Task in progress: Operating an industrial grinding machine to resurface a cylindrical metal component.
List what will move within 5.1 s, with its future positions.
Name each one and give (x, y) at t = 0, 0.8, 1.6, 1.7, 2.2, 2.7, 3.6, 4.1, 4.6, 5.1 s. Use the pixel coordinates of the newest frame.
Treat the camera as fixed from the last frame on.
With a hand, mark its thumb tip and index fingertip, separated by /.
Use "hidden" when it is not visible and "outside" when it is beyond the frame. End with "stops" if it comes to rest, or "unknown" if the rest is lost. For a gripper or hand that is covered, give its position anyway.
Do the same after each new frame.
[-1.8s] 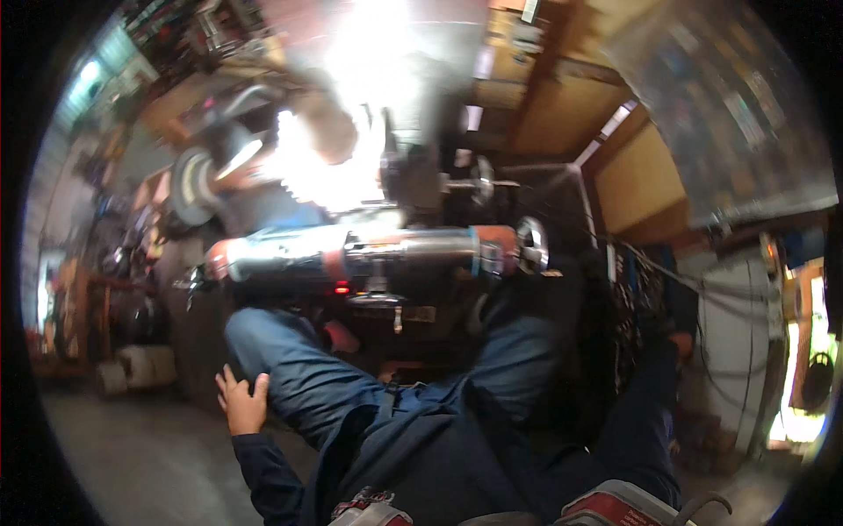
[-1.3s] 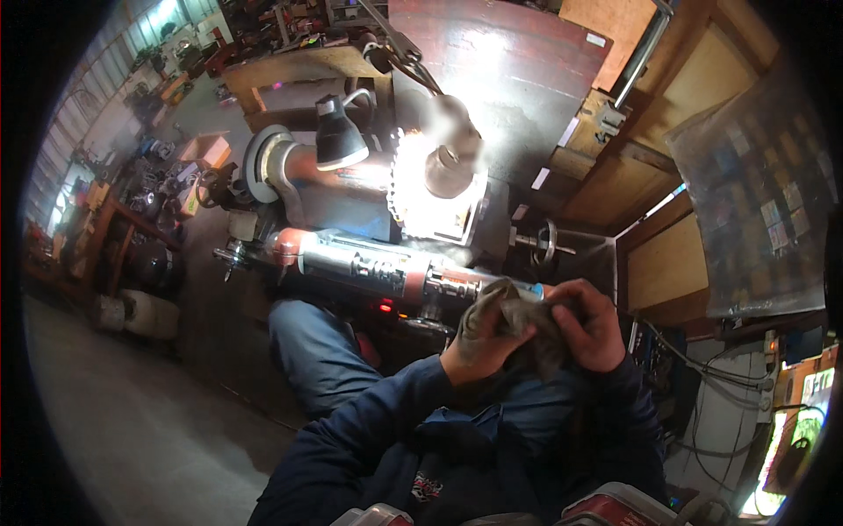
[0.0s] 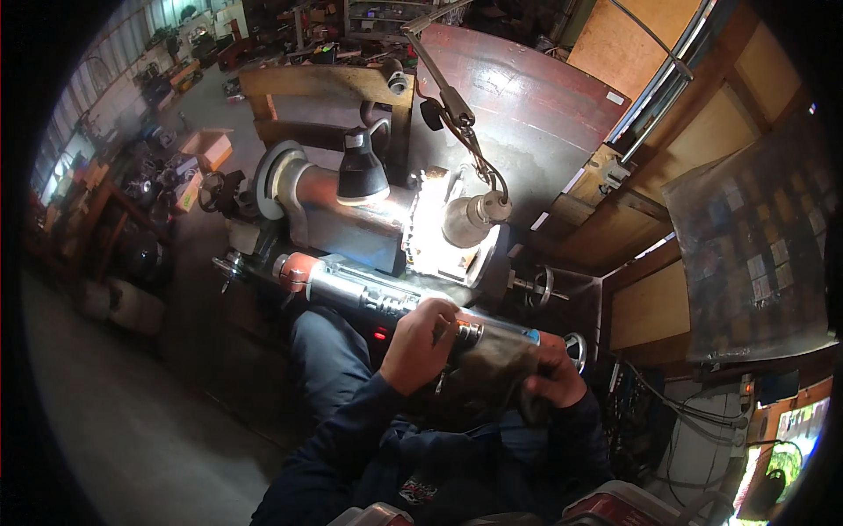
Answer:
gray-green cloth rag: (490, 368) (472, 330) (479, 316) stops
small metal feed handwheel with crank: (543, 289) (543, 289) (523, 273) (523, 277) (522, 282) (522, 283) (525, 286) (524, 283) (526, 283) (532, 285)
left hand: (459, 328)/(448, 320) (463, 296)/(460, 283) (470, 269)/(485, 269) (471, 270)/(486, 269) (472, 270)/(488, 267) (474, 269)/(487, 266) (472, 267)/(490, 267) (473, 268)/(489, 267) (471, 268)/(490, 268) (465, 265)/(481, 264)
right hand: (523, 383)/(515, 364) (531, 311)/(538, 290) (499, 247)/(489, 235) (493, 259)/(499, 222) (499, 241)/(485, 240) (496, 255)/(497, 228) (494, 264)/(494, 241) (506, 247)/(492, 230) (506, 243)/(491, 236) (490, 246)/(495, 226)

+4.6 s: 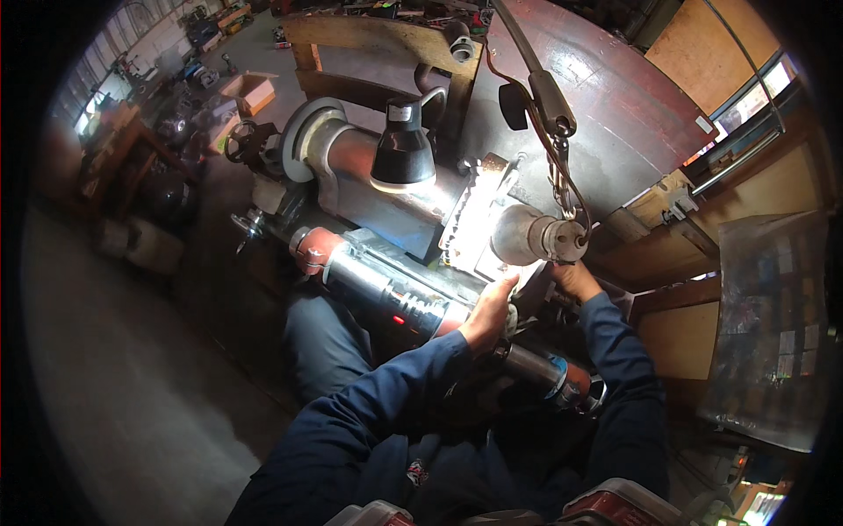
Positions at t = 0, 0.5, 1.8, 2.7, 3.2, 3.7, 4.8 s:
left hand: (512, 275)/(532, 277) (506, 269)/(523, 270) (345, 314)/(338, 305) (396, 332)/(392, 317) (399, 339)/(396, 325) (409, 342)/(405, 329) (334, 247)/(335, 238)
right hand: (555, 255)/(538, 239) (537, 253)/(545, 229) (623, 408)/(654, 390) (609, 380)/(614, 361) unknown

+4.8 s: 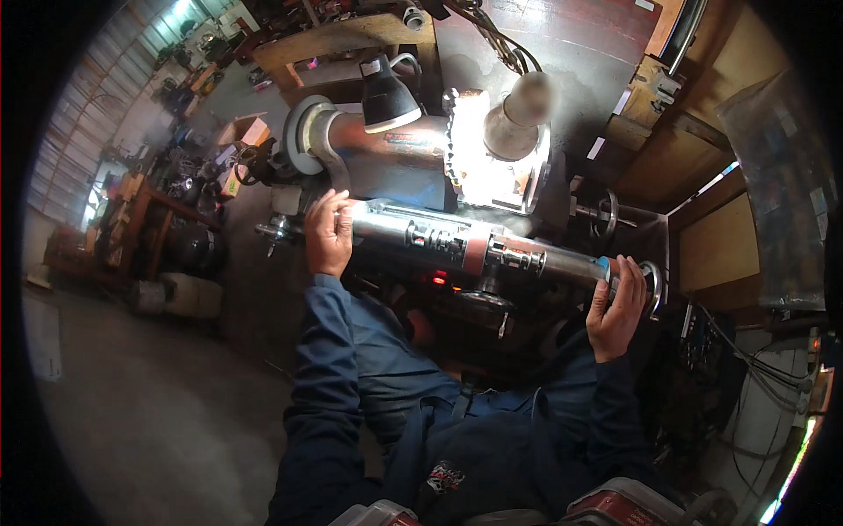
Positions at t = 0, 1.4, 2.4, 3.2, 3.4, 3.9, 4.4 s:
chrome spindle handwheel: (649, 289) (654, 258) stops
red and steel cylindrical work-holding carriage: (474, 249) (478, 228) (470, 240) (475, 251) (474, 253) (477, 257) (491, 221)
left hand: (350, 205)/(350, 199) (359, 166)/(354, 162) (354, 172)/(352, 165) (346, 183)/(343, 180) (344, 186)/(341, 182) stops
right hand: (611, 279)/(620, 258) (623, 224)/(620, 231) (607, 248)/(606, 252) (610, 248)/(609, 252) (609, 251)/(607, 252) (635, 211)/(634, 212) (664, 253)/(664, 235)

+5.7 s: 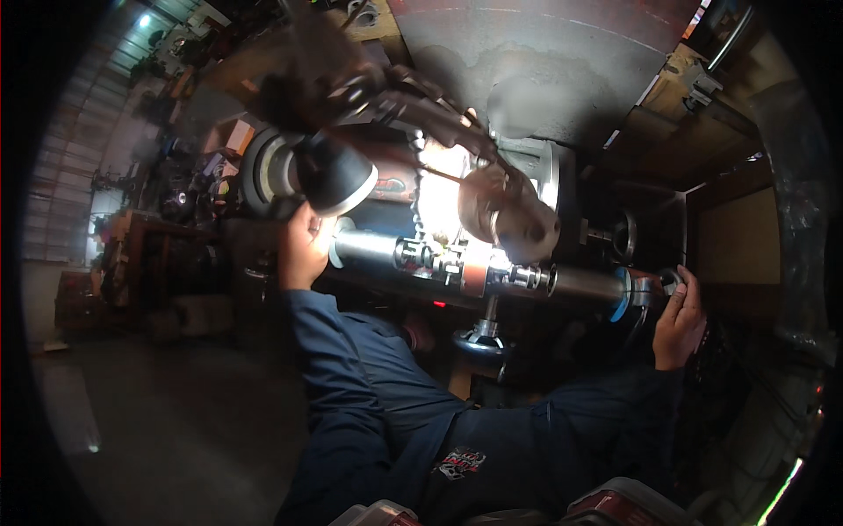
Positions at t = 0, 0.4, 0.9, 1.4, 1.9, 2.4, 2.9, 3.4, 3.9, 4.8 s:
red and steel cylindrical work-holding carriage: (474, 270) (474, 275) (486, 254) (476, 261) stops
segmented flexible coolant hose: (419, 184) (419, 184) (419, 184) (419, 184) (414, 183) (412, 181) (411, 176) (415, 180) (415, 184) (416, 203)
left hand: (333, 216)/(330, 208) (302, 216)/(299, 214) (505, 330)/(489, 332) (419, 294)/(418, 296) (427, 213)/(418, 210) (428, 213)/(419, 206) (423, 207)/(416, 201) (416, 219)/(411, 217) (422, 220)/(416, 216) (467, 350)/(459, 320)
right hand: (680, 283)/(677, 268) (674, 312)/(691, 288) (678, 303)/(691, 278) stops

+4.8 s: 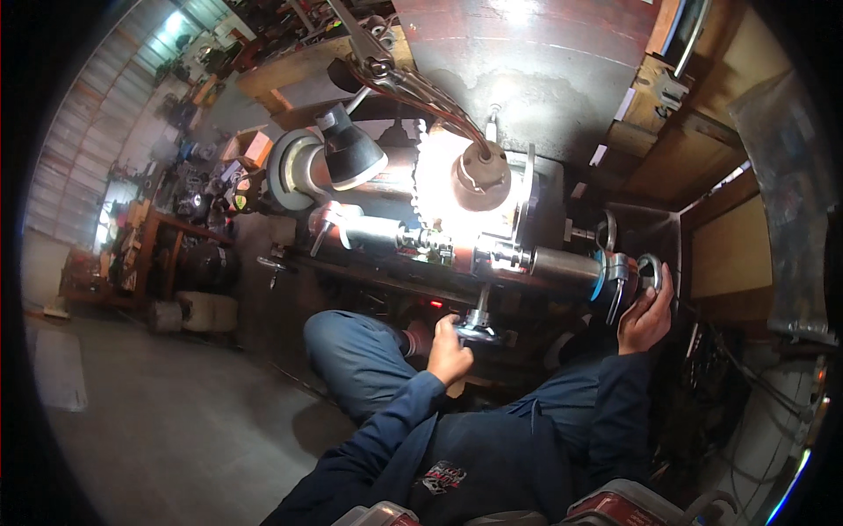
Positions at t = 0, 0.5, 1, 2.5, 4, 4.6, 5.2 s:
chrome spindle handwheel: (648, 279) (650, 277) (650, 278) (669, 271) (647, 270) (650, 281) (650, 278)
red and steel cylindrical work-holding carriage: (464, 254) (464, 255) (467, 261) (518, 248) (461, 256) (457, 269) (459, 268)
left hand: (460, 345)/(453, 317) (474, 348)/(478, 340) (511, 364)/(511, 359) (506, 349)/(474, 307) (487, 350)/(461, 316) stops
right hand: (656, 287)/(667, 265) (660, 288)/(668, 268) (660, 290)/(668, 269) (657, 262)/(659, 258) (657, 272)/(661, 249) (635, 239)/(645, 257) (642, 237)/(648, 251)

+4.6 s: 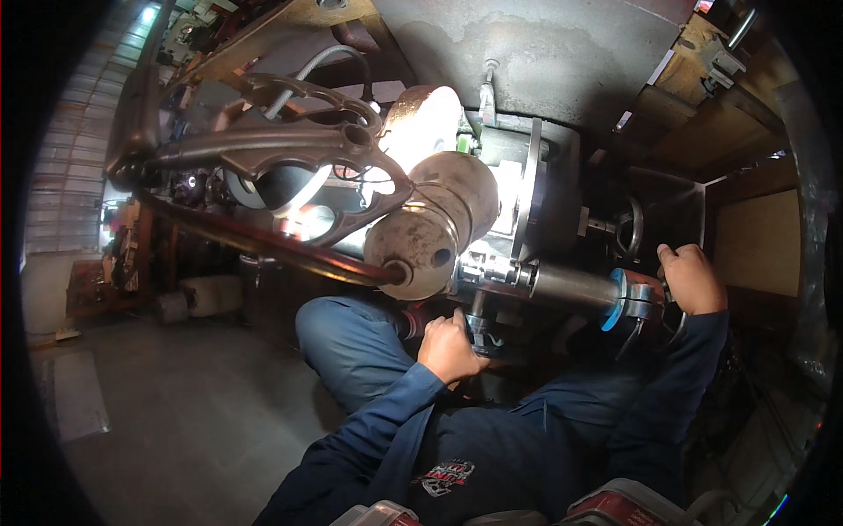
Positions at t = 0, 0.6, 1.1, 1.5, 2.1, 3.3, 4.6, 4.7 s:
left hand: (485, 357)/(457, 312) (485, 357)/(456, 311) (484, 358)/(456, 310) (459, 353)/(466, 313) (456, 338)/(463, 322) (438, 306)/(445, 303) (449, 340)/(476, 315) (448, 339)/(476, 316)
right hand: (665, 245)/(673, 264) (674, 246)/(678, 259) (688, 294)/(696, 274) (685, 309)/(697, 284) (688, 310)/(695, 282) (683, 299)/(692, 272) (682, 315)/(698, 292) (682, 318)/(699, 296)

